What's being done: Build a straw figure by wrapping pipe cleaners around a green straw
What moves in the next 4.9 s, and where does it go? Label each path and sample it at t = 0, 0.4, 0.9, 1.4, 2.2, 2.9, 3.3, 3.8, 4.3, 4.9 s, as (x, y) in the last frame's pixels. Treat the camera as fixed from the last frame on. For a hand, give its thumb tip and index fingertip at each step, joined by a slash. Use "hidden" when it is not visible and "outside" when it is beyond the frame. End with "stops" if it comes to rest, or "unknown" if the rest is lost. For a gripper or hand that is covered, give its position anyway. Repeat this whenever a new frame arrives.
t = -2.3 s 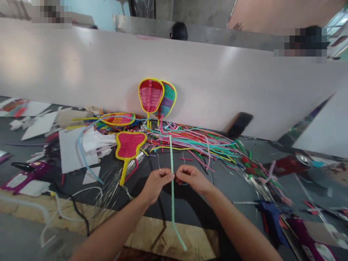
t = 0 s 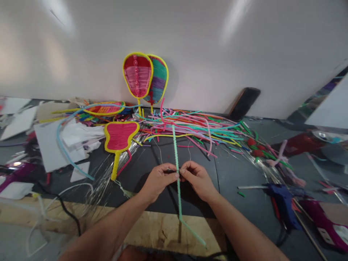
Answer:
green straw with wire frame: (178, 180) (177, 177) (171, 176) (172, 178) (175, 173) (175, 175) (174, 175) (174, 179) stops
pink pipe cleaner: hidden hidden hidden hidden hidden hidden hidden (198, 146) (243, 159) (249, 195)
left hand: (181, 175)/(179, 172) (179, 169)/(178, 174) (174, 166)/(173, 166) (174, 165)/(174, 165) (176, 164)/(175, 164) (176, 167)/(177, 166) (177, 167)/(177, 166) (178, 169)/(177, 171) (177, 169)/(178, 170) (179, 171)/(178, 173)
right hand: (180, 170)/(182, 172) (179, 170)/(181, 172) (186, 164)/(185, 160) (228, 173)/(224, 167) (213, 235)/(202, 221) unknown

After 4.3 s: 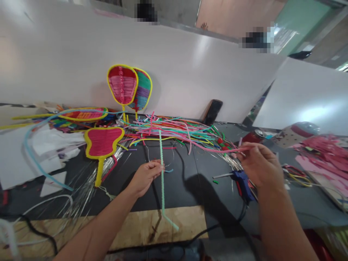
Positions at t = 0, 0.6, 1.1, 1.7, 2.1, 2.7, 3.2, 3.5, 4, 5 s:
green straw with wire frame: (163, 176) (163, 177) (165, 175) (167, 176) (166, 176) (167, 176) (169, 178) (170, 178) (168, 177) (170, 179)
pink pipe cleaner: (213, 152) (218, 176) (194, 180) (196, 179) (195, 188) (193, 189) (189, 191) (187, 188) (187, 187) (184, 183)
left hand: (164, 166)/(165, 168) (165, 168)/(165, 170) (167, 172)/(167, 175) (169, 172)/(169, 175) (168, 169)/(167, 172) (169, 171)/(168, 174) (171, 174)/(171, 176) stops
right hand: (251, 147)/(250, 146) (223, 149)/(220, 146) (197, 151)/(194, 149) (198, 152)/(195, 149) (180, 163)/(177, 163) (177, 164)/(175, 167) (173, 170)/(171, 172) (175, 169)/(170, 171) (174, 171)/(169, 170) (174, 171)/(172, 174)

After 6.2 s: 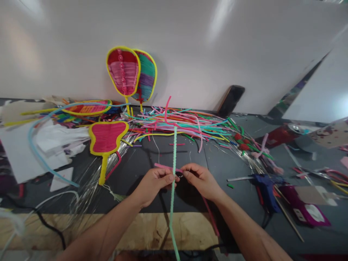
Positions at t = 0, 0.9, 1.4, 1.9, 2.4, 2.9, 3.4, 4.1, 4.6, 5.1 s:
green straw with wire frame: (173, 181) (179, 185) (178, 184) (171, 178) (170, 181) (168, 182) (176, 183) (177, 183) (176, 180) (177, 184)
pink pipe cleaner: (193, 180) (196, 190) (196, 188) (205, 175) (210, 172) (203, 175) (184, 184) (184, 180) (182, 179) (179, 182)
left hand: (176, 176)/(174, 179) (182, 191)/(177, 193) (180, 187)/(176, 190) (173, 172)/(170, 176) (173, 174)/(169, 177) (170, 173)/(169, 177) (178, 181)/(174, 185) (178, 182)/(178, 183) (177, 180)/(176, 180) (179, 187)/(175, 189)
right hand: (183, 172)/(181, 172) (179, 172)/(180, 179) (181, 171)/(180, 174) (198, 156)/(195, 154) (206, 150)/(204, 148) (189, 163)/(188, 163) (178, 175)/(177, 180) (179, 176)/(179, 171) (177, 177)/(180, 177) (181, 175)/(179, 180)

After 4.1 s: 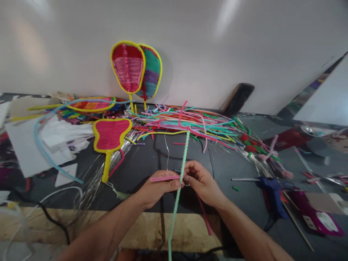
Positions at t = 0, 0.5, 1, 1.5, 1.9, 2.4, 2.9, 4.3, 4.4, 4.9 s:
green straw with wire frame: (181, 183) (180, 181) (181, 185) (181, 189) (181, 189) (182, 190) (183, 191) (172, 177) (171, 178) (174, 178)
pink pipe cleaner: (188, 181) (186, 180) (183, 183) (182, 187) (182, 187) (182, 189) (181, 192) (177, 172) (177, 173) (178, 176)
left hand: (182, 183)/(182, 183) (182, 181)/(180, 181) (184, 188)/(179, 190) (182, 190)/(179, 195) (182, 190)/(178, 196) (183, 192)/(179, 195) (184, 196)/(180, 199) (173, 171)/(172, 171) (173, 170)/(172, 172) (176, 170)/(175, 172)
right hand: (183, 176)/(183, 171) (181, 178)/(183, 177) (185, 176)/(183, 181) (184, 180)/(181, 187) (182, 182)/(181, 186) (185, 183)/(182, 189) (184, 184)/(182, 191) (184, 179)/(181, 178) (182, 180)/(180, 179) (183, 183)/(175, 176)

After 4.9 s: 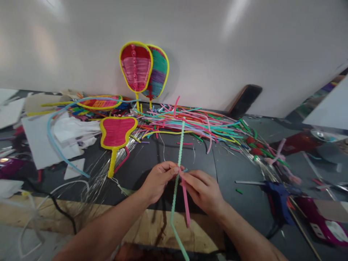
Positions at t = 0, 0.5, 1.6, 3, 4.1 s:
left hand: (180, 168)/(179, 171) (182, 171)/(180, 176) (182, 172)/(180, 175) (184, 171)/(181, 178) (185, 171)/(185, 177)
right hand: (187, 182)/(179, 175) (191, 184)/(180, 179) (187, 176)/(183, 167) (187, 174)/(183, 167) (185, 172)/(185, 171)

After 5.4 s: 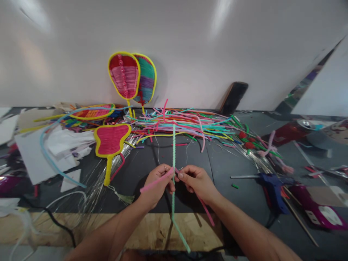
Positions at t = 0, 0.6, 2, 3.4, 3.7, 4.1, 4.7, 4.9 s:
green straw with wire frame: (174, 175) (173, 175) (179, 181) (172, 190) (172, 185) (169, 177) (175, 176) (175, 176)
pink pipe cleaner: (175, 171) (174, 170) (182, 181) (178, 182) (175, 180) (170, 171) (179, 167) (179, 167)
left hand: (176, 169)/(174, 175) (175, 170)/(173, 175) (179, 176)/(177, 182) (179, 179)/(175, 184) (174, 174)/(173, 178) (169, 168)/(168, 172) (176, 171)/(175, 176) (175, 170)/(175, 176)
right hand: (179, 173)/(180, 176) (181, 173)/(182, 169) (184, 175)/(180, 177) (178, 171)/(180, 174) (179, 166)/(175, 161) (195, 159)/(193, 157) (176, 173)/(174, 171) (176, 173)/(174, 170)

